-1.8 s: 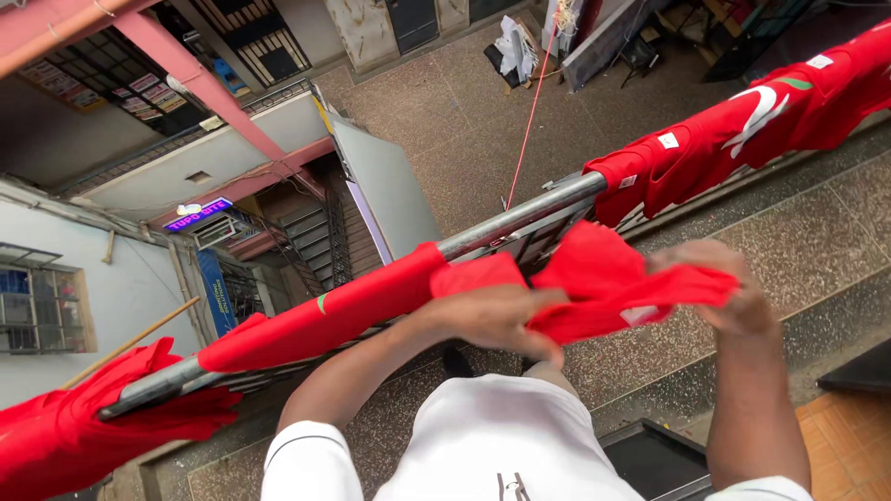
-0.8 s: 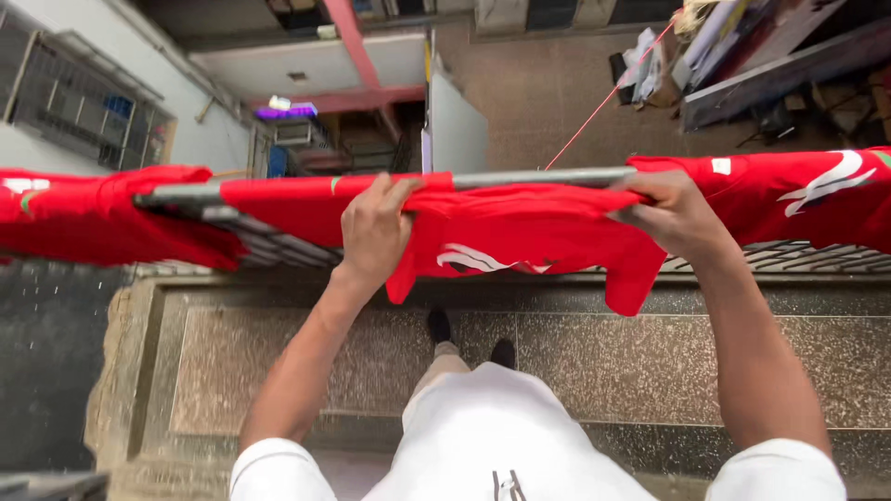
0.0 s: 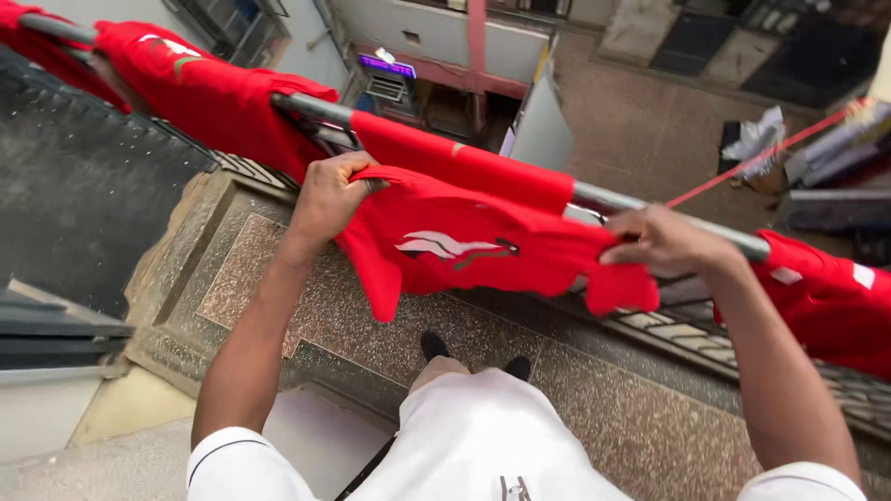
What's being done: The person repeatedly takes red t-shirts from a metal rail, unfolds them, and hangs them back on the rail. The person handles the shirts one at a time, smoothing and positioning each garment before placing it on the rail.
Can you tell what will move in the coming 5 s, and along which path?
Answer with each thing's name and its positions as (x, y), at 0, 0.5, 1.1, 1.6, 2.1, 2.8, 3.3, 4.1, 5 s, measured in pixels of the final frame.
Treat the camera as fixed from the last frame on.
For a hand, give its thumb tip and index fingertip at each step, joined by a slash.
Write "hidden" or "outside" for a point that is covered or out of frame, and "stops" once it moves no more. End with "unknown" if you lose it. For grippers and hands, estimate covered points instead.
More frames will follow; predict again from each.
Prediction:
red rooster t-shirt: (466, 244) (322, 180) (147, 134) (120, 40) (194, 28) (202, 68) (198, 72) (259, 132) (259, 132)
left hand: (382, 179)/(376, 185) (180, 129)/(181, 126) outside outside outside (195, 40)/(212, 44) (192, 49)/(209, 70) (290, 105)/(303, 100) (646, 289)/(666, 285)
right hand: (605, 253)/(608, 243) (445, 144)/(448, 145) (254, 68)/(270, 78) outside outside (224, 56)/(247, 58) (216, 58)/(243, 79) (307, 128)/(331, 122) (633, 288)/(665, 286)

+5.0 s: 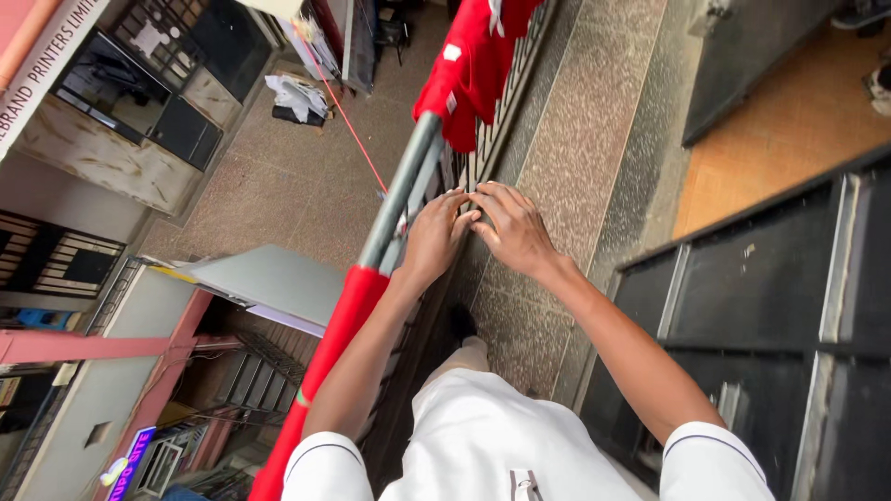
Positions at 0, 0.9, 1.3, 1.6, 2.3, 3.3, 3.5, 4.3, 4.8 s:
red rooster t-shirt: hidden (469, 88) (459, 104) (451, 121) (491, 138) (518, 117) (481, 132) (420, 164) (422, 160)
left hand: (476, 214)/(470, 197) (479, 104)/(468, 98) (527, 57)/(490, 31) (516, 52)/(494, 6) outside outside (480, 15)/(476, 2) (354, 126)/(359, 123) (465, 92)/(433, 71)
right hand: (471, 223)/(470, 197) (473, 97)/(480, 97) (509, 28)/(523, 39) outside (598, 31)/(578, 35) outside outside outside (432, 41)/(435, 28)

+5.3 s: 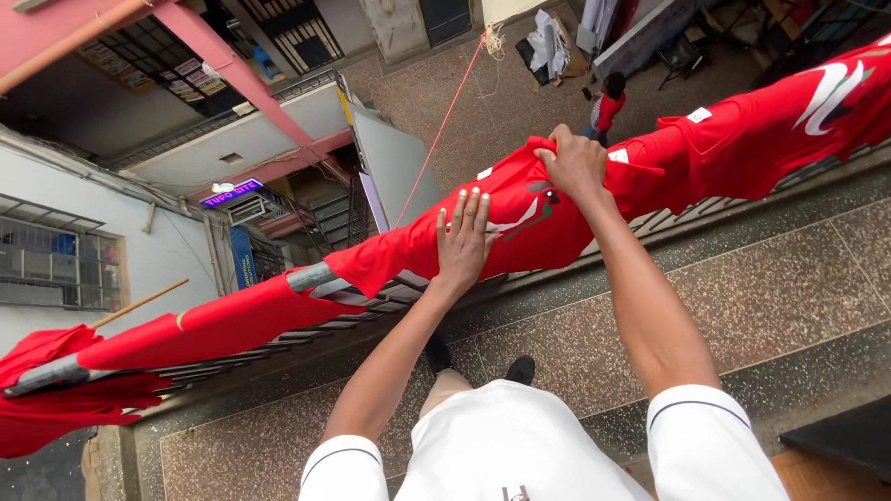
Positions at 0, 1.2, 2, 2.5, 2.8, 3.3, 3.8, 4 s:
red rooster t-shirt: (512, 216) (531, 222) stops
red rooster t-shirt: (483, 177) (385, 323) (74, 418) outside outside outside outside outside
left hand: (498, 230)/(485, 196) (333, 329)/(327, 310) outside outside outside outside outside outside
right hand: (541, 151)/(556, 145) (342, 305)/(338, 292) (58, 371)/(53, 358) outside outside outside/(5, 267) outside outside

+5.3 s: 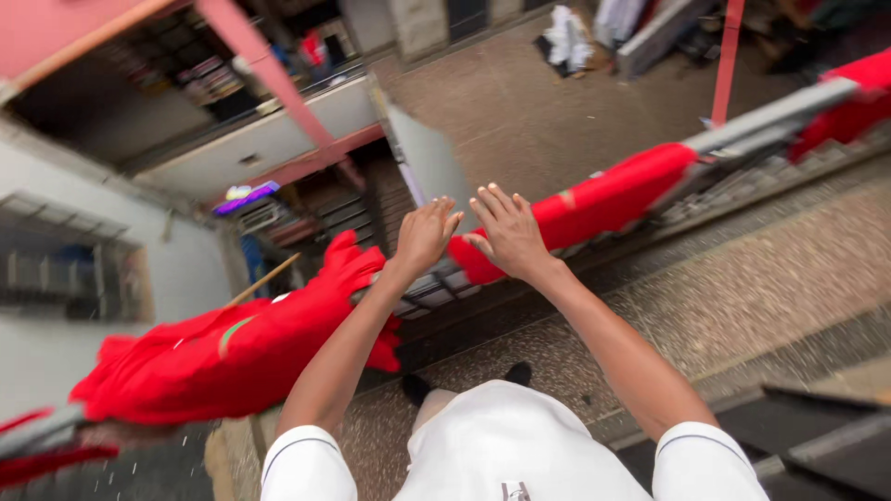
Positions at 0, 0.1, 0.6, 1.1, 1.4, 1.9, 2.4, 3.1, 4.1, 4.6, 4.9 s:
red rooster t-shirt: (852, 100) (852, 100) (852, 100) (852, 100) outside outside outside outside outside outside outside
left hand: (461, 215)/(455, 204) (517, 198)/(510, 181) (755, 160)/(750, 132) (840, 102)/(789, 105) (866, 54)/(858, 55) outside outside outside outside outside/(884, 76) (786, 170)/(758, 155)
right hand: (466, 238)/(473, 203) (524, 217)/(537, 180) (759, 170)/(805, 137) (847, 112)/(882, 76) (850, 102)/(885, 43) outside outside outside outside outside outside

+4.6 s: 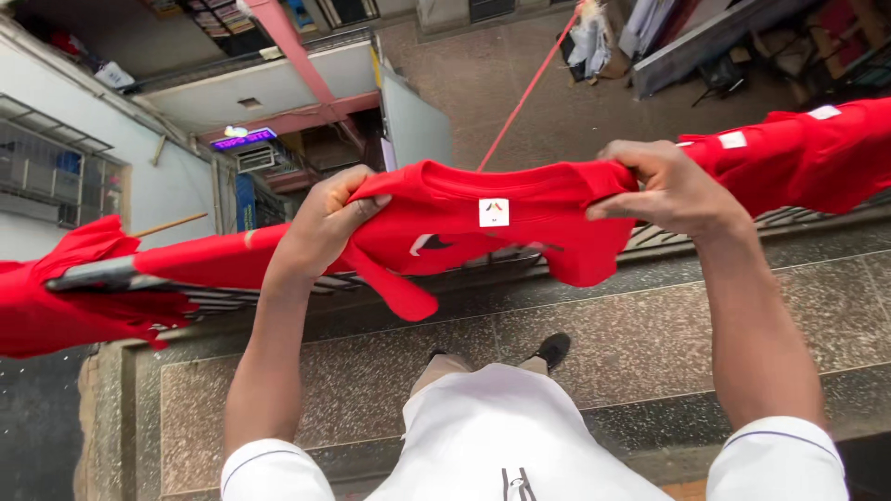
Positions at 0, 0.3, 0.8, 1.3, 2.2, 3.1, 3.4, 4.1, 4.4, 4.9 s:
red rooster t-shirt: (487, 234) (318, 287) (55, 386) outside outside (53, 300) stops
left hand: (390, 202)/(387, 209) (200, 284)/(202, 262) outside outside outside (82, 222)/(102, 216) (274, 211)/(289, 199) (619, 249)/(641, 230) (805, 337)/(829, 323) outside
right hand: (594, 214)/(608, 192) (417, 213)/(426, 194) (127, 320)/(126, 302) outside outside/(26, 290) (159, 292)/(159, 260) (298, 265)/(310, 232) (634, 298)/(682, 286) (802, 399)/(862, 407) outside

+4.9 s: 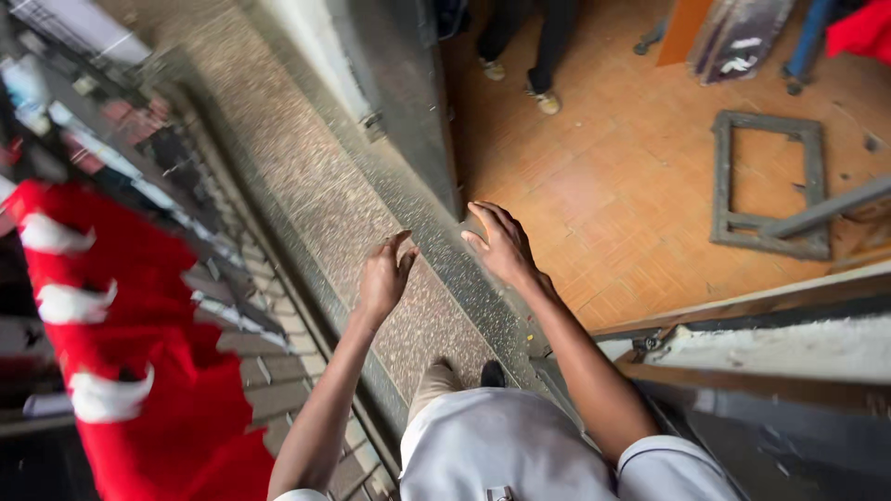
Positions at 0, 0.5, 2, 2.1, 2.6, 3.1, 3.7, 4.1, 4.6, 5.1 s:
red rooster t-shirt: hidden outside (523, 147) (501, 155) (357, 247) outside hidden hidden outside outside
left hand: (417, 251)/(410, 233) (494, 166)/(498, 158) (415, 158)/(411, 149) (398, 182)/(392, 167) (296, 351)/(294, 338) outside outside outside outside outside
right hand: (465, 234)/(469, 205) (521, 178)/(521, 181) (636, 131)/(631, 133) (612, 118)/(602, 126) (437, 155)/(452, 164) (137, 368)/(121, 357) outside outside outside outside

